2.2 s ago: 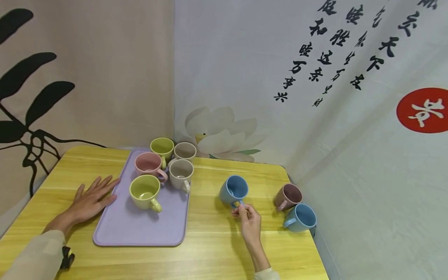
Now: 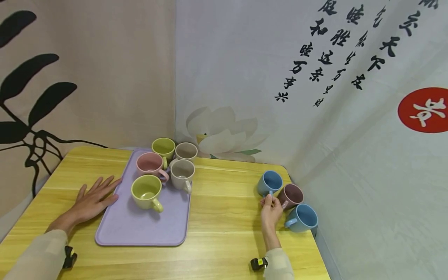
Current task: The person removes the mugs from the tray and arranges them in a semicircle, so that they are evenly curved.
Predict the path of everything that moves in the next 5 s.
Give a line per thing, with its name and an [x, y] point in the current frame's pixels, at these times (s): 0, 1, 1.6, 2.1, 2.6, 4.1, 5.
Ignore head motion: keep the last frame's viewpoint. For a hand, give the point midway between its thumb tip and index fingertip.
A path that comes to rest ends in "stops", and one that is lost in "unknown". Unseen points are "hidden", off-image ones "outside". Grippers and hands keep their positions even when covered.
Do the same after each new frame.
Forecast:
right hand: [263, 196] [264, 193] [266, 191] [267, 192] [265, 192] [208, 186] [188, 189]

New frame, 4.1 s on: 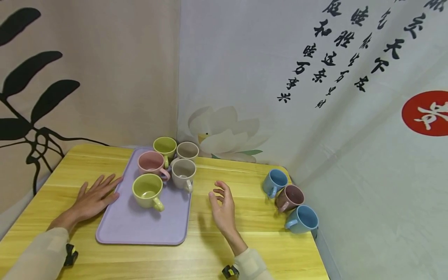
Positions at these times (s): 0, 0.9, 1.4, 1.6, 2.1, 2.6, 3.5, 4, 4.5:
off-white mug: [183, 173] [183, 173] [183, 173] [183, 173] [183, 173] [183, 172] [189, 171] [199, 173] [210, 174]
right hand: [209, 186] [190, 188] [185, 188] [184, 187] [183, 187] [182, 188] [190, 188] [199, 190] [209, 191]

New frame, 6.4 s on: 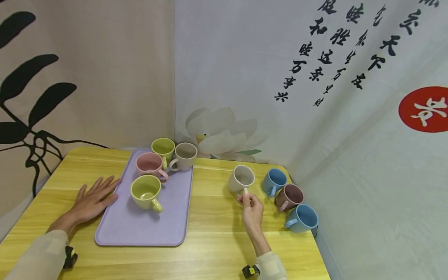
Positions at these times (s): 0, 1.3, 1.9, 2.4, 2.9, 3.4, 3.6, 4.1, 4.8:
off-white mug: [242, 180] [256, 177] stops
right hand: [239, 195] [251, 190] [252, 186] [251, 186] [251, 186] [253, 188] [254, 192] [243, 194] [205, 191]

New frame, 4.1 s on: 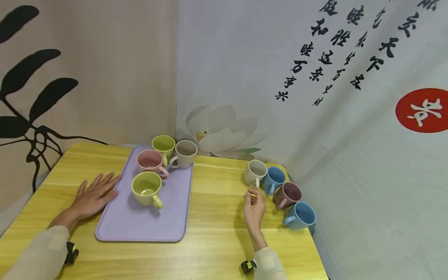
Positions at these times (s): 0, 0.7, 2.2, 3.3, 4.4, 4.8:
yellow-green mug: [147, 188] [147, 188] [146, 188] [153, 193] [173, 187] [178, 184]
right hand: [243, 191] [205, 188] [153, 204] [165, 206] [181, 201] [184, 199]

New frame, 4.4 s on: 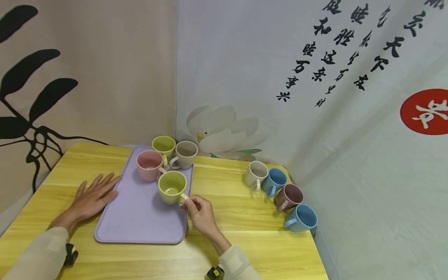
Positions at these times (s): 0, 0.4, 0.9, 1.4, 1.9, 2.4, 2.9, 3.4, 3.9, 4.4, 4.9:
yellow-green mug: [173, 187] [178, 185] [194, 177] [214, 170] [229, 168] [236, 169] stops
right hand: [181, 202] [184, 200] [198, 193] [214, 186] [228, 183] [233, 182] [235, 182] [237, 184] [238, 184] [243, 185] [228, 185]

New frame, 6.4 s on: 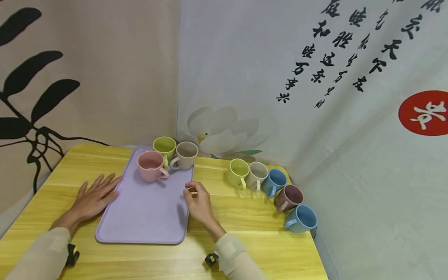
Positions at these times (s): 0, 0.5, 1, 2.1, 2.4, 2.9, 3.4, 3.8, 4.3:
pink mug: [150, 166] [150, 166] [150, 166] [153, 169] [157, 173] [175, 175] [202, 180] [214, 180] [219, 179]
right hand: [181, 187] [170, 187] [164, 182] [157, 182] [160, 186] [180, 191] [206, 195] [218, 194] [222, 193]

